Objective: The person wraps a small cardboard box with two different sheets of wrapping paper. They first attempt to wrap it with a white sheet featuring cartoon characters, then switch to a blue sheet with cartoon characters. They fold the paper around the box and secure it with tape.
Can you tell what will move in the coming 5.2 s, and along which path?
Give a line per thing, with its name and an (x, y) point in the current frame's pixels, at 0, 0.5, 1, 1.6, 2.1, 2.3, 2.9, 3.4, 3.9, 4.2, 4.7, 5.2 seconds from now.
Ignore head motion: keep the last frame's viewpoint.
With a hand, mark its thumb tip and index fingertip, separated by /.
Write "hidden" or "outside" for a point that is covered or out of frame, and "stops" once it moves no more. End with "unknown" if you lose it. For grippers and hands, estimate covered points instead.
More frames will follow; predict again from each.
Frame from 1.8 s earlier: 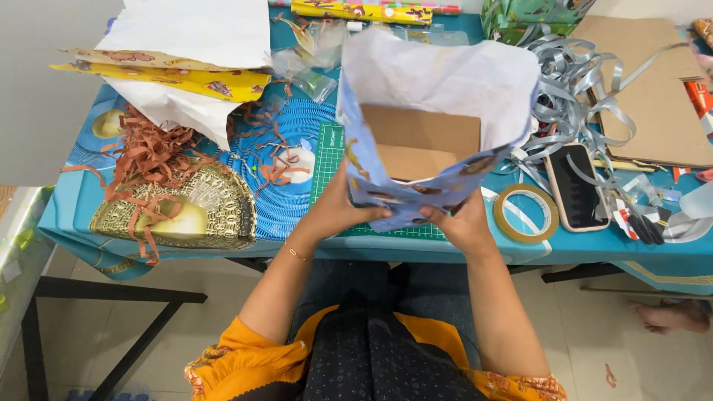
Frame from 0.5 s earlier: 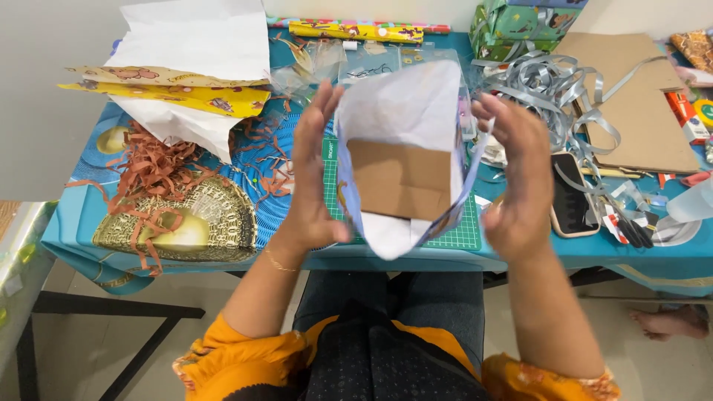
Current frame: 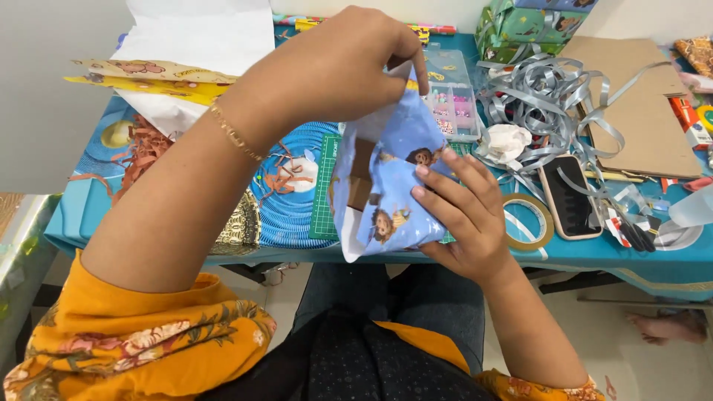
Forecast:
cardboard box in blue cartoon wrapping paper: (396, 184) (406, 182) (419, 177) (424, 188) (428, 187) (430, 189) (430, 191) (427, 190) stops
left hand: (387, 84)/(392, 96) (340, 172)/(358, 93) (388, 202)/(398, 172) (409, 211)/(408, 195) (396, 215)/(408, 203) (394, 220)/(409, 209) (406, 212)/(407, 211) (412, 211)/(401, 201) (416, 204)/(422, 179) (416, 198)/(425, 173) (418, 196)/(425, 178) (426, 203)/(436, 170)
right hand: (415, 242)/(417, 190) (439, 216)/(426, 194) (445, 219)/(431, 187) (468, 219)/(457, 188) (457, 127)/(449, 145) (439, 101)/(449, 142) (454, 85)/(479, 127) (454, 109)/(454, 136) (439, 205)/(453, 130) (434, 196)/(446, 180) (436, 193)/(440, 166) (456, 190)/(448, 154)

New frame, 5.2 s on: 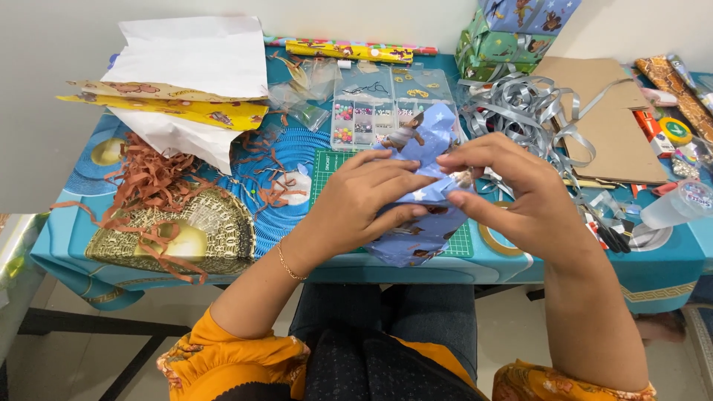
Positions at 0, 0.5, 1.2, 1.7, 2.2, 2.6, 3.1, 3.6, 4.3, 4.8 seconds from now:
cardboard box in blue cartoon wrapping paper: (421, 197) (417, 200) (419, 204) (421, 202) (419, 203) (412, 199) (413, 208) (411, 209) (412, 213) (412, 215)
left hand: (423, 212)/(431, 181) (425, 199)/(442, 170) (418, 204)/(433, 179) (421, 206)/(431, 180) (422, 210)/(428, 182) (394, 169)/(378, 118) (402, 194)/(400, 144) (402, 188)/(409, 153) (418, 178)/(425, 130) (418, 166)/(432, 119)
right hand: (451, 198)/(442, 166) (439, 191)/(445, 190) (451, 190)/(436, 185) (453, 203)/(439, 176) (440, 209)/(436, 191) (423, 143)/(430, 131) (425, 196)/(433, 143) (433, 151)/(437, 142) (425, 152)/(434, 146) (428, 161)/(434, 142)

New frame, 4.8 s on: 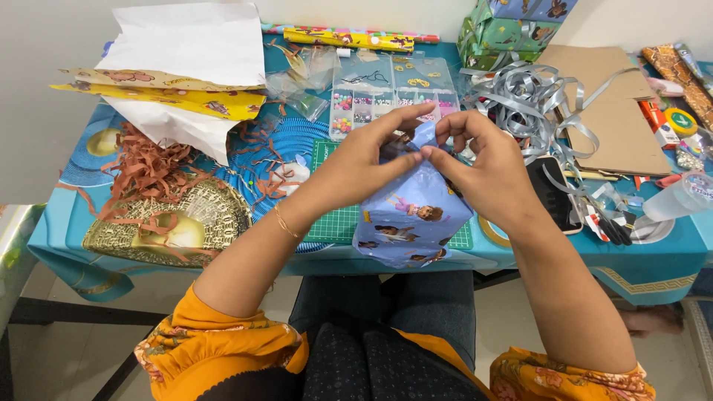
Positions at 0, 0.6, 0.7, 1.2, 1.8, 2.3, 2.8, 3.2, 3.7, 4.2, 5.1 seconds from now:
cardboard box in blue cartoon wrapping paper: (412, 206) (413, 203) (413, 202) (412, 202) (411, 200) (413, 206) (404, 217) (401, 218) (416, 207) (419, 210) (424, 208)
left hand: (418, 156)/(434, 107) (420, 131)/(431, 112) (420, 131)/(432, 112) (422, 125)/(426, 116) (411, 189)/(398, 120) (409, 190)/(409, 161) (403, 189)/(415, 167) (378, 210)/(385, 141) (400, 239)/(370, 183) (406, 241)/(407, 216) (404, 201)/(408, 188)
right hand: (429, 151)/(435, 131) (433, 143)/(430, 126) (430, 140)/(426, 128) (428, 137)/(437, 133) (435, 138)/(437, 137) (423, 183)/(425, 138) (429, 189)/(403, 176) (413, 230)/(409, 187) (479, 247)/(473, 200) (452, 244)/(449, 213) (464, 227)/(461, 226)

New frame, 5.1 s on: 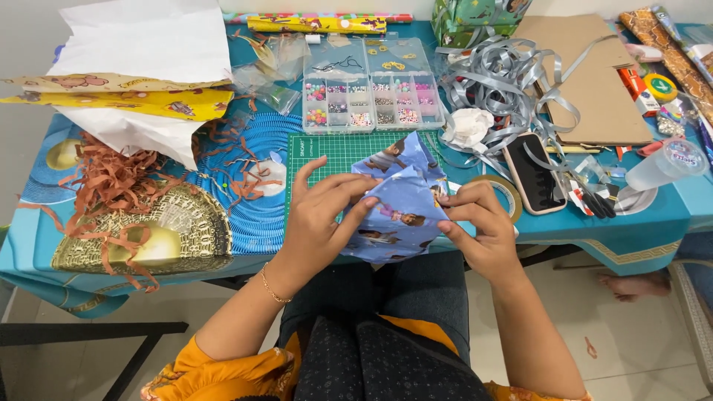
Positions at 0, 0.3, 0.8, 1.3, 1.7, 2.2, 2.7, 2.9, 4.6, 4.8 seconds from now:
cardboard box in blue cartoon wrapping paper: (399, 204) (395, 204) (400, 210) (389, 221) (389, 220) (393, 217) (398, 211) (384, 170) (377, 185) (377, 186)
left hand: (375, 199)/(378, 184) (384, 198)/(373, 167) (398, 202)/(405, 166) (395, 199)/(403, 179) (382, 253)/(397, 190) (389, 239)/(394, 204) (380, 233)/(387, 195) (384, 211)/(375, 181) (412, 249)/(414, 238) (425, 253)/(423, 238)
right hand: (442, 220)/(439, 218) (426, 202)/(437, 209) (431, 209)/(439, 146) (423, 209)/(402, 195) (398, 241)/(393, 202) (397, 235)/(391, 215) (512, 231)/(554, 198) (571, 243)/(595, 223) outside/(450, 365) (579, 338)/(501, 321)

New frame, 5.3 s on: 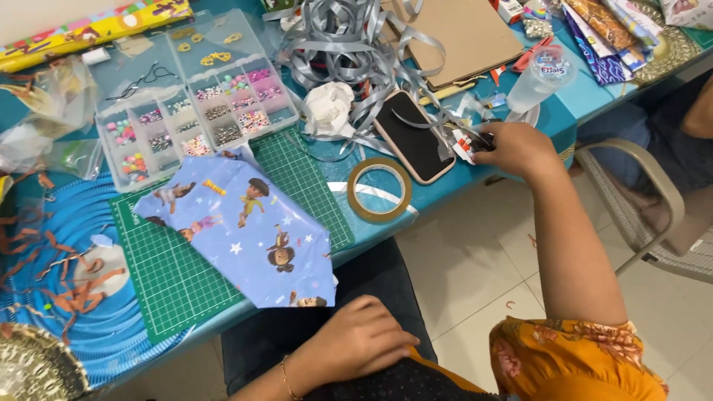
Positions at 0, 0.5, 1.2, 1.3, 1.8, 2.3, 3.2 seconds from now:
cardboard box in blue cartoon wrapping paper: (247, 229) (247, 229) (244, 213) (242, 213) (239, 219) (236, 241) (236, 241)
roll of brownish tape: (379, 189) (379, 189) (379, 189) (379, 189) (379, 189) (401, 232) (408, 279)
black-handled scissors: (474, 136) (543, 117) (513, 114) (496, 123) (391, 215) (457, 254) (475, 245)
left hand: (411, 349)/(418, 341) (396, 333)/(402, 324) (341, 283)/(322, 231) (333, 271)/(321, 227) (331, 270)/(319, 229) (347, 333)/(352, 310) (370, 289)/(378, 249)
right hand: (471, 159)/(478, 128) (542, 135)/(539, 132) (510, 128)/(520, 116) (494, 128)/(495, 122) (397, 227)/(388, 204) (432, 264)/(428, 243) (456, 277)/(437, 251)

